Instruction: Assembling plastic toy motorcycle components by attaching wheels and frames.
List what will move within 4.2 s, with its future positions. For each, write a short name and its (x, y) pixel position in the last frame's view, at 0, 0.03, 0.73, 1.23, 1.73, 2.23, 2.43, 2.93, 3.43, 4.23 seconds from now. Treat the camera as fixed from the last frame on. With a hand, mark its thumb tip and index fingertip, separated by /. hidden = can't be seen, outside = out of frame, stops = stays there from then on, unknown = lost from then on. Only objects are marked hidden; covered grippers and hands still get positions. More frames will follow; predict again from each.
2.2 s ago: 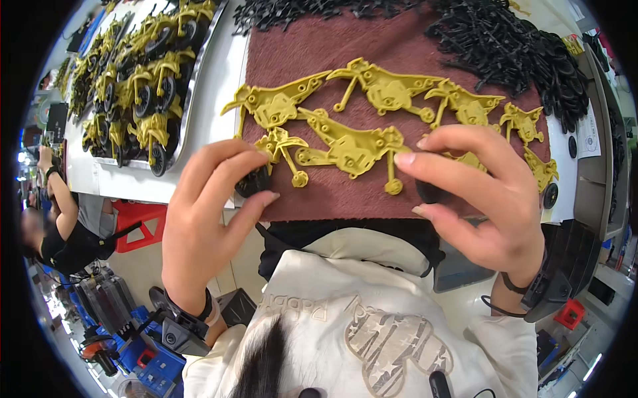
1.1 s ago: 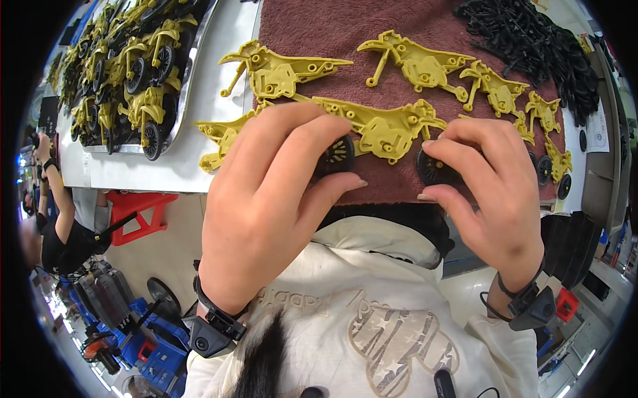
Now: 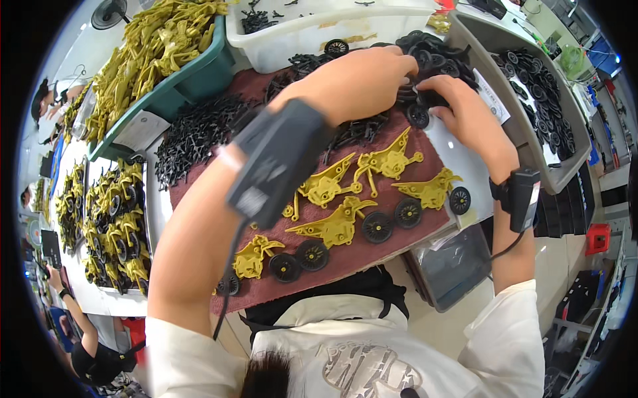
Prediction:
yellow motorcycle frame half with axle pegs: (189, 279) (189, 279) (189, 279) (189, 279) (189, 279) (189, 279) (189, 279) (203, 279) (205, 274) (205, 274)
black spoked wheel: hidden hidden hidden (230, 190) (184, 293) (197, 299) (195, 295) (188, 296) (179, 295) (179, 295)
black spoked wheel: (431, 99) (430, 99) (478, 170) (462, 188) (256, 262) (224, 279) (206, 291) stops
left hand: (398, 88)/(403, 77) (404, 80)/(408, 70) (393, 85)/(401, 63) (229, 241)/(226, 170) (194, 307)/(171, 285) (204, 314)/(184, 289) (203, 311)/(183, 287) (193, 308)/(172, 285) (197, 170)/(186, 163) (198, 298)/(192, 289)
right hand: (435, 110)/(423, 89) (437, 109)/(426, 90) (481, 179)/(477, 165) (472, 205)/(468, 167) (290, 270)/(256, 246) (256, 283)/(222, 264) (238, 296)/(203, 278) (238, 305)/(217, 282) (313, 244)/(295, 221) (326, 78)/(325, 70)

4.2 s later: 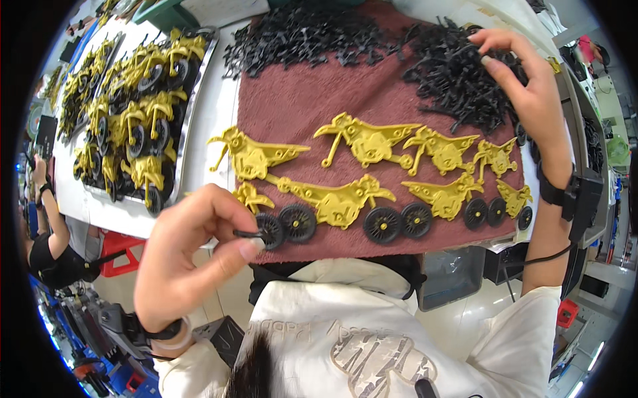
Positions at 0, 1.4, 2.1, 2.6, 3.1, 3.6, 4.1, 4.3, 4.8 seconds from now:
yellow motorcycle frame half with axle pegs: (338, 204) (337, 216) (336, 207) (335, 202) (311, 222) (347, 221) (348, 217) (348, 214) (352, 211)
yellow motorcycle frame half with sockets: (370, 142) (370, 142) (370, 142) (370, 142) (377, 196) (356, 206) (353, 207) (353, 205) (357, 201)
black spoked wheel: (383, 225) (367, 253) (369, 249) (379, 227) (344, 238) (397, 212) stops
small black kickstand: (249, 235) hidden hidden hidden (319, 249) (338, 243) (351, 239) hidden hidden
black handlebar: hidden (397, 195) (353, 190) (349, 181) (349, 181) (352, 170) (354, 167) stops
left hand: (252, 241)/(244, 226) (318, 248)/(313, 251) (315, 248)/(312, 250) (347, 238)/(325, 251) (293, 233)/(278, 178) (309, 225)/(321, 182) (320, 238)/(321, 193) (324, 240)/(319, 196) (325, 239)/(315, 197)
right hand: (490, 58)/(491, 50) (402, 210)/(398, 185) (371, 207)/(387, 187) (335, 150)/(351, 111) (438, 282)/(429, 221) (380, 219)/(369, 184) (380, 210)/(382, 184) (381, 202)/(380, 180) (383, 201)/(384, 187)

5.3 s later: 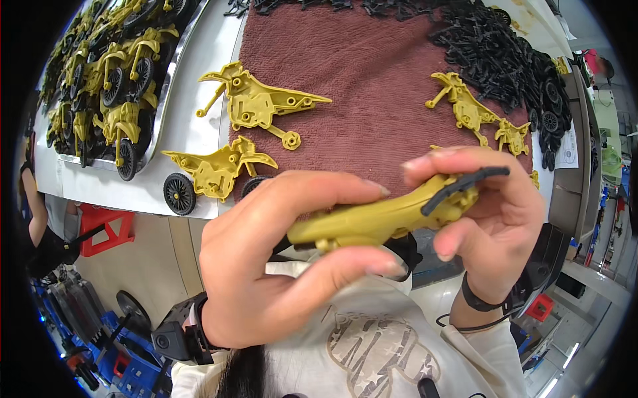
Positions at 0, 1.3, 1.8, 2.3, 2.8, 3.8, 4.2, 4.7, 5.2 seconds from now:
yellow motorcycle frame half with axle pegs: (394, 212) (450, 155) (432, 215) (423, 228) hidden hidden hidden hidden hidden
yellow motorcycle frame half with axle pegs: (216, 172) (216, 172) (216, 172) (216, 172) (216, 172) (216, 183) (344, 158) (342, 150) (342, 150)
yellow motorcycle frame half with sockets: (394, 227) (435, 156) (434, 233) (424, 241) hidden hidden hidden hidden hidden
black spoked wheel: hidden (382, 108) (491, 213) (479, 243) hidden hidden hidden hidden hidden
black spoked wheel: hidden (411, 225) (341, 237) (340, 241) (82, 63) hidden hidden hidden hidden
black spoked wheel: (179, 194) (179, 194) (179, 194) (179, 194) (179, 194) (193, 210) (293, 177) (287, 169) (287, 169)
black spoked wheel: (255, 187) (255, 187) (255, 187) (255, 187) (255, 187) (251, 200) (400, 184) (389, 180) (389, 180)
small black kickstand: hidden (377, 206) (374, 239) (369, 244) hidden hidden hidden hidden hidden
black handlebar: (463, 186) (486, 165) hidden hidden hidden hidden hidden hidden hidden
left hand: (377, 268)/(347, 185) (401, 275)/(360, 168) (376, 252)/(363, 210) (370, 259)/(359, 218) unknown
right hand: (434, 280)/(442, 154) (463, 221)/(448, 138) (390, 281)/(416, 184) (377, 261)/(395, 199) (408, 253)/(446, 113) (252, 201)/(231, 155) (374, 173)/(376, 135) (517, 110)/(526, 91) (499, 34)/(501, 28)

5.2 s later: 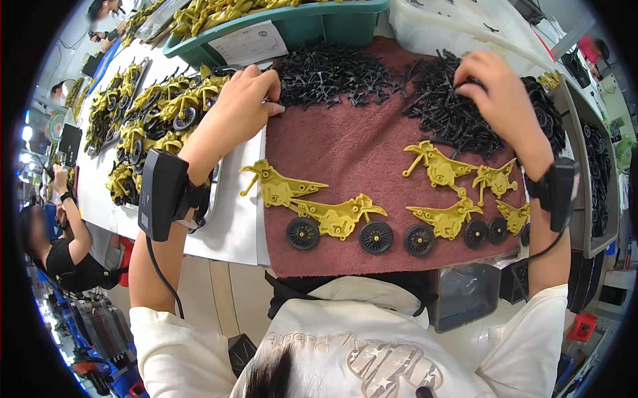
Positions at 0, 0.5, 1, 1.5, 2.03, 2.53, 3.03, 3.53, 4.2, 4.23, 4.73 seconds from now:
yellow motorcycle frame half with axle pegs: (339, 219) (339, 219) (331, 227) (330, 230) (329, 227) (334, 227) (332, 229) (336, 234) (341, 239) (344, 236) (338, 234)
yellow motorcycle frame half with sockets: (280, 189) (280, 189) (280, 189) (280, 189) (280, 189) (280, 189) (294, 176) (343, 232) (345, 229) (349, 227) (343, 243)
black spoked wheel: (376, 237) (376, 237) (363, 255) (360, 259) (358, 258) (365, 253) (359, 252) (359, 252) (360, 253) (363, 251) hidden
small black kickstand: hidden (283, 154) (301, 264) hidden hidden hidden (334, 257) (334, 257) (337, 258) (341, 256) hidden
black handlebar: hidden (410, 196) (369, 218) (379, 209) (340, 207) (335, 211) (335, 211) (335, 211) (354, 200) (358, 199) (363, 215)
left hand: (277, 108)/(267, 96) (279, 167)/(282, 149) (305, 272)/(294, 278) (321, 259)/(313, 262) (321, 263)/(313, 268) (334, 261)/(319, 271) (335, 277)/(304, 262) (304, 243)/(315, 206) (308, 251)/(319, 211) (312, 249)/(322, 210) (321, 268)/(303, 228)
right hand: (464, 84)/(465, 78) (412, 211)/(404, 192) (376, 224)/(370, 213) (385, 222)/(377, 205) (343, 220)/(354, 204) (304, 196)/(316, 167) (280, 181)/(267, 138) (368, 255)/(349, 216) (380, 235)/(369, 209) (383, 234)/(372, 210) (351, 254)/(404, 176)

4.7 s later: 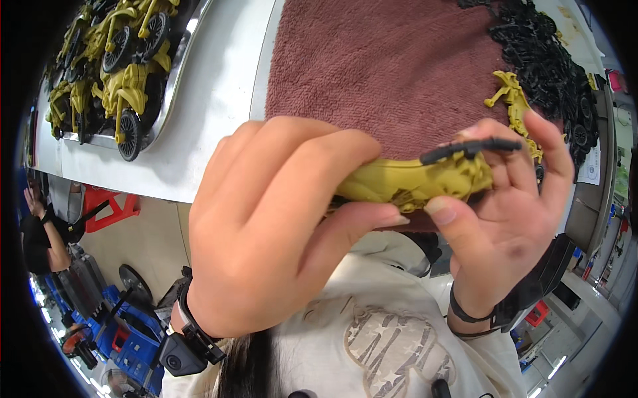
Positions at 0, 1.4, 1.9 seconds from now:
yellow motorcycle frame half with axle pegs: (414, 171) (428, 205) (457, 190)
yellow motorcycle frame half with sockets: (412, 186) (417, 217) (462, 214)
black spoked wheel: hidden (311, 169) (500, 172)
black spoked wheel: hidden (439, 283) (358, 229)
small black kickstand: hidden (385, 282) (377, 228)
black handlebar: (471, 149) (500, 176) hidden
left hand: (363, 221)/(350, 151) outside/(356, 127) (387, 269)/(360, 191)
right hand: (431, 209)/(529, 112) (489, 221)/(453, 156) (437, 245)/(460, 119)

